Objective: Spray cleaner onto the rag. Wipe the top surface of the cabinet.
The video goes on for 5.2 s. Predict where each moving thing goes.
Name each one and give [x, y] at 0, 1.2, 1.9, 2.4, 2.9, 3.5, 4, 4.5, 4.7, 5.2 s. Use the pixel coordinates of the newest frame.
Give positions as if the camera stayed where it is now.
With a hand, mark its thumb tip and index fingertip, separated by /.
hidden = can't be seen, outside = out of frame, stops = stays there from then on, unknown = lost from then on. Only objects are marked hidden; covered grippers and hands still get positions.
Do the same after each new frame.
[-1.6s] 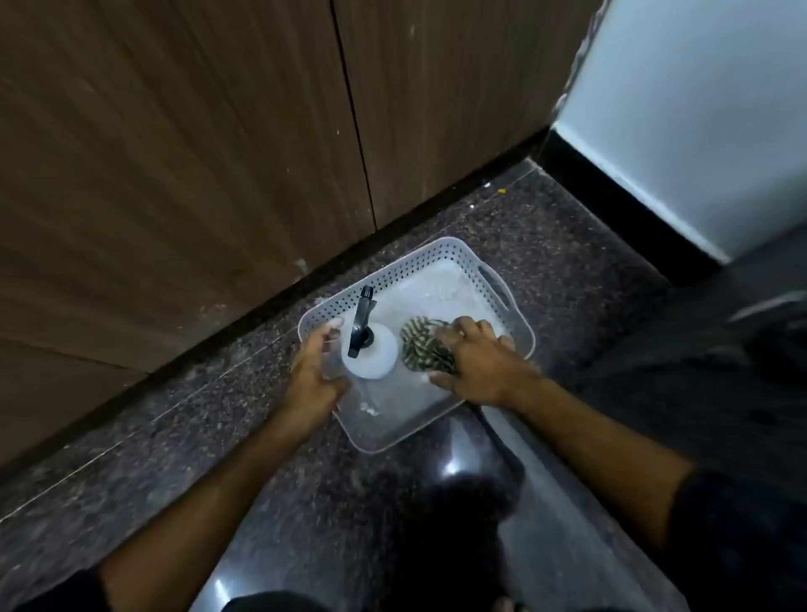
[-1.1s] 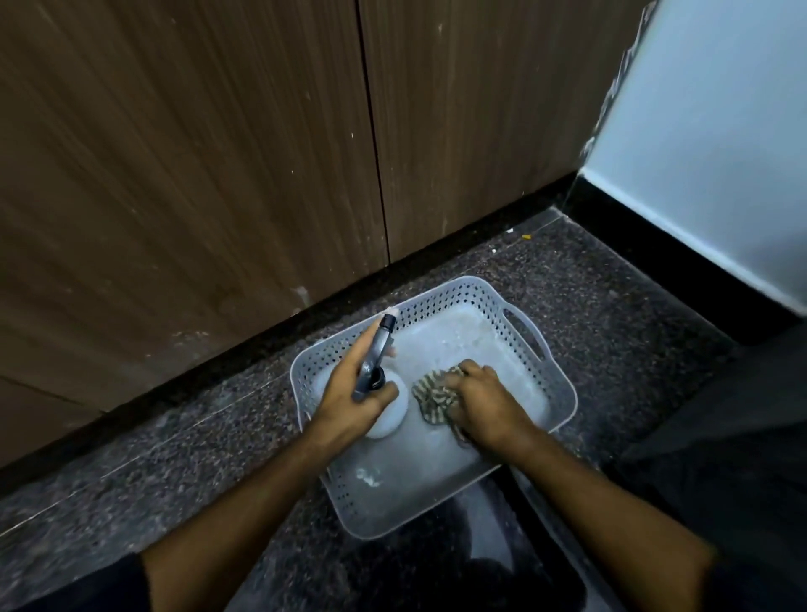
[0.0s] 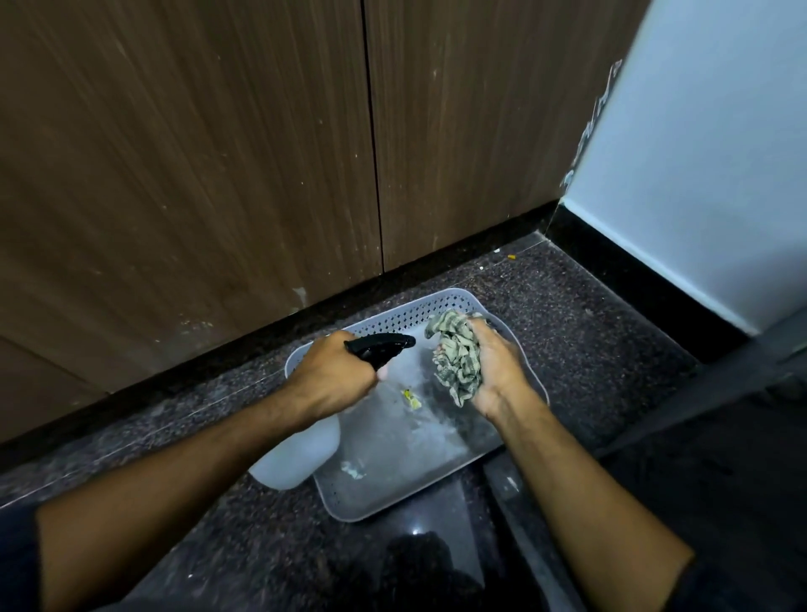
white spray bottle with black trigger: [314, 427] [314, 435] [314, 444] [323, 435] [322, 442] [391, 409] [468, 445] hidden hidden hidden
green checked rag: [455, 357] [449, 362] [448, 366] [447, 369] [452, 366] [522, 331] outside outside outside outside
left hand: [376, 377]/[379, 382] [379, 378]/[376, 386] [397, 379]/[395, 393] [373, 370]/[381, 377] [406, 371]/[405, 396] [415, 386]/[403, 338] [648, 313]/[731, 254] outside outside outside
right hand: [458, 320]/[446, 333] [449, 322]/[457, 330] [451, 327]/[456, 334] [449, 328]/[458, 334] [454, 323]/[461, 331] [526, 285]/[519, 285] outside outside outside outside

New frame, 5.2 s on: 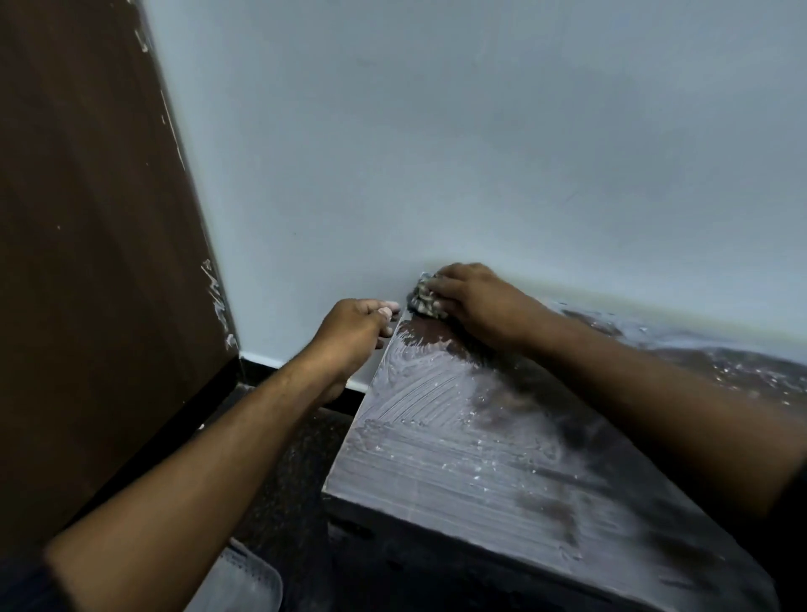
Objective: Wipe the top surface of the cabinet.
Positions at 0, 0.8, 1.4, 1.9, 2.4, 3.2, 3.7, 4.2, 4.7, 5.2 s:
green checked rag: [429, 298] [416, 297] [423, 293] [436, 294] [407, 298] [415, 305] [471, 288] [406, 297] [437, 286] [431, 283]
left hand: [383, 311]/[397, 309] [392, 303]/[401, 308] [387, 306]/[401, 311] [381, 321]/[401, 316] [377, 328]/[398, 319] [393, 313]/[407, 310] [399, 313]/[412, 305] [391, 323]/[405, 311] [385, 321]/[402, 311] [393, 319]/[410, 315]
right hand: [437, 299]/[427, 281] [424, 298]/[412, 285] [427, 294]/[416, 284] [448, 300]/[434, 281] [413, 299]/[398, 286] [432, 320]/[416, 304] [486, 290]/[474, 274] [413, 302]/[396, 287] [453, 296]/[437, 277] [439, 297]/[424, 279]

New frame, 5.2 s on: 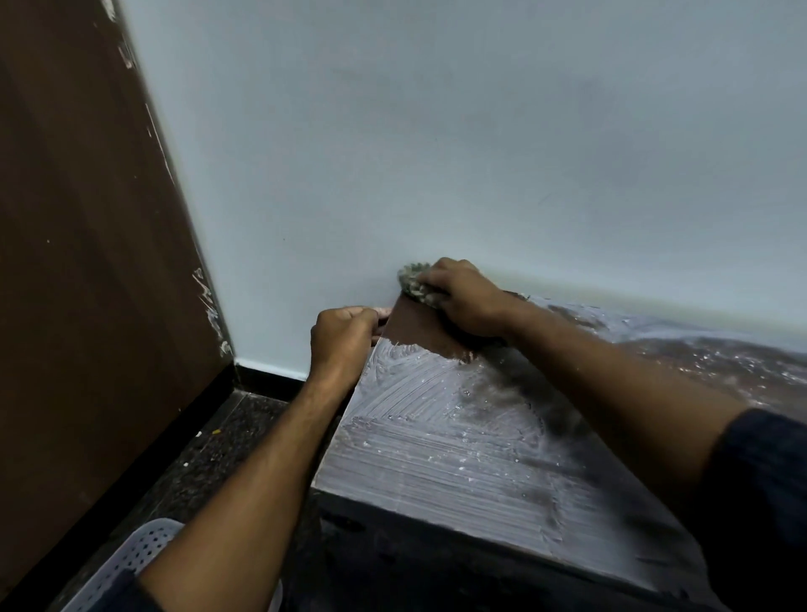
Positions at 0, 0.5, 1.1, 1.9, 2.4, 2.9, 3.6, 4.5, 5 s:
green checked rag: [419, 283] [406, 309] [424, 285] [452, 308] [452, 321] [381, 320] [368, 358] [331, 452] [321, 436]
left hand: [381, 319]/[397, 314] [376, 321]/[396, 322] [360, 337]/[387, 334] [350, 354]/[382, 347] [346, 359]/[375, 346] [323, 356]/[348, 355] [334, 353]/[351, 365] [307, 360]/[335, 370] [316, 364]/[339, 377]
right hand: [427, 296]/[412, 279] [425, 328]/[406, 312] [429, 295]/[417, 279] [465, 327]/[449, 309] [463, 336]/[444, 314] [386, 335]/[368, 314] [376, 368]/[355, 348] [344, 460]/[311, 441] [328, 449]/[302, 429]

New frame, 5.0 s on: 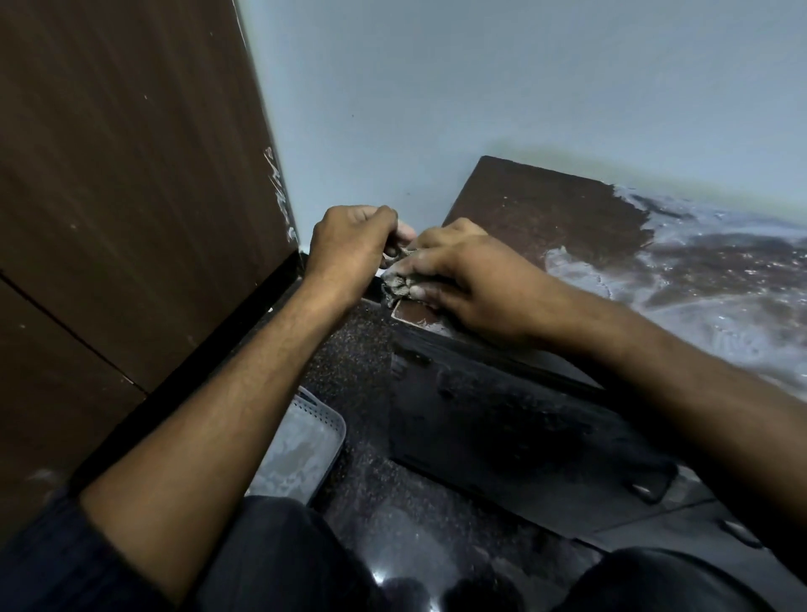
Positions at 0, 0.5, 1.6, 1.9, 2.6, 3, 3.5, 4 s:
green checked rag: [400, 280] [395, 287] [425, 286] [504, 227] [553, 251] [542, 282] [536, 324] [550, 317]
left hand: [395, 221]/[415, 235] [395, 229]/[404, 256] [417, 212]/[434, 210] [468, 205]/[473, 198] [527, 248]/[529, 237] [524, 254]/[529, 248] [520, 253]/[529, 244] [477, 219]/[492, 217]
right hand: [406, 291]/[382, 274] [403, 290]/[381, 274] [446, 288]/[413, 265] [522, 253]/[493, 230] [580, 270]/[551, 241] [565, 311]/[531, 278] [570, 352]/[531, 317] [582, 339]/[542, 300]

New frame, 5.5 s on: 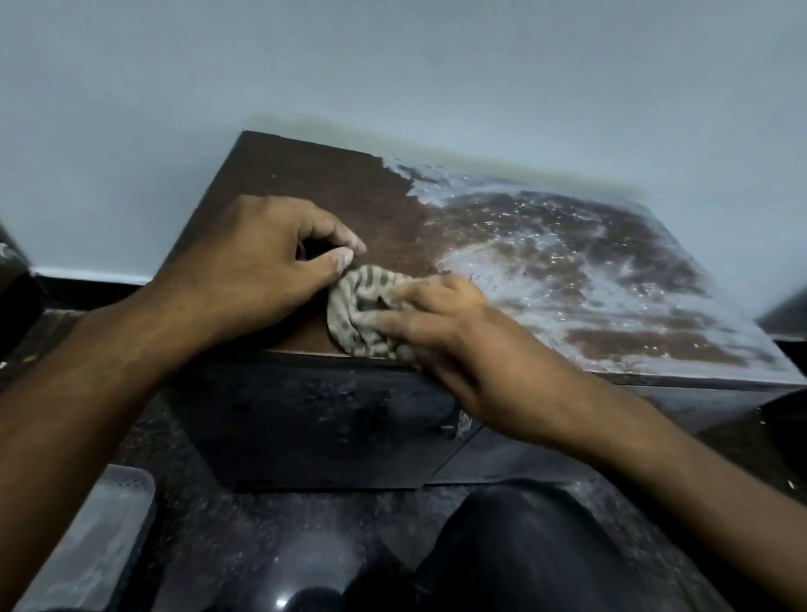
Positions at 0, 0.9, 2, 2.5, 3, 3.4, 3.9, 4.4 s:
green checked rag: [368, 312] [429, 278] [425, 202] [406, 190] [418, 168] [396, 158] [381, 155] [358, 205]
left hand: [351, 251]/[367, 246] [405, 238]/[422, 235] [387, 209]/[398, 210] [384, 190]/[395, 182] [369, 169]/[377, 160] [348, 154]/[355, 143] [332, 149]/[347, 138] [332, 166]/[347, 161]
right hand: [403, 342]/[363, 312] [453, 304]/[417, 273] [443, 219]/[419, 192] [421, 208]/[397, 184] [434, 177]/[419, 159] [408, 165]/[394, 153] [397, 167]/[376, 146] [384, 217]/[350, 200]

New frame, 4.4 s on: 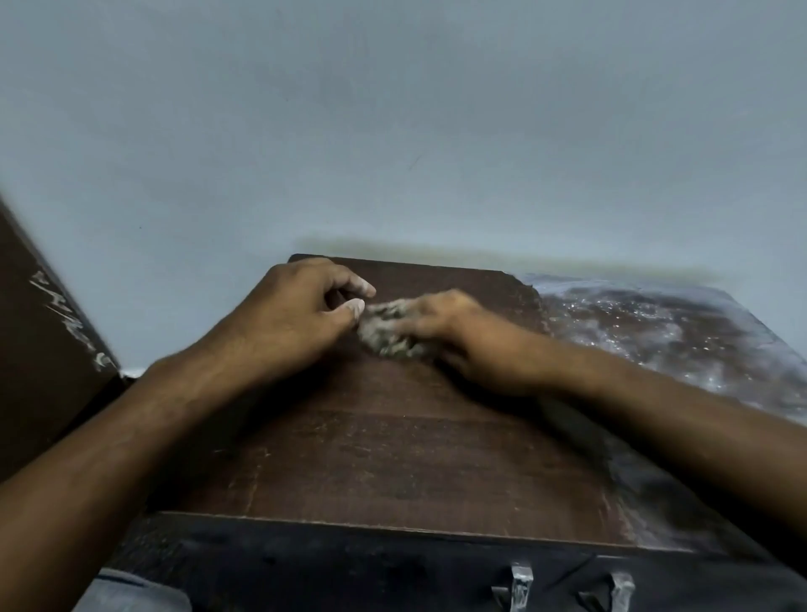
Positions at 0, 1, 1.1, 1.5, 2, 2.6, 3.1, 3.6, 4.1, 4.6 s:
green checked rag: [390, 329] [444, 280] [411, 316] [457, 268] [409, 266] [373, 267] [318, 259] [309, 260] [296, 423] [274, 463]
left hand: [362, 300]/[377, 292] [402, 291]/[415, 279] [399, 288]/[411, 276] [409, 309]/[419, 291] [294, 301]/[304, 287] [246, 309]/[253, 293] [206, 301]/[237, 308] [209, 292]/[236, 298] [285, 320]/[302, 315] [289, 309]/[306, 310]
right hand: [417, 341]/[382, 324] [452, 290]/[435, 270] [426, 336]/[399, 312] [472, 276]/[458, 259] [420, 277]/[403, 261] [386, 278]/[368, 262] [334, 267]/[318, 251] [326, 266]/[310, 248] [314, 438]/[302, 432] [310, 476]/[272, 479]

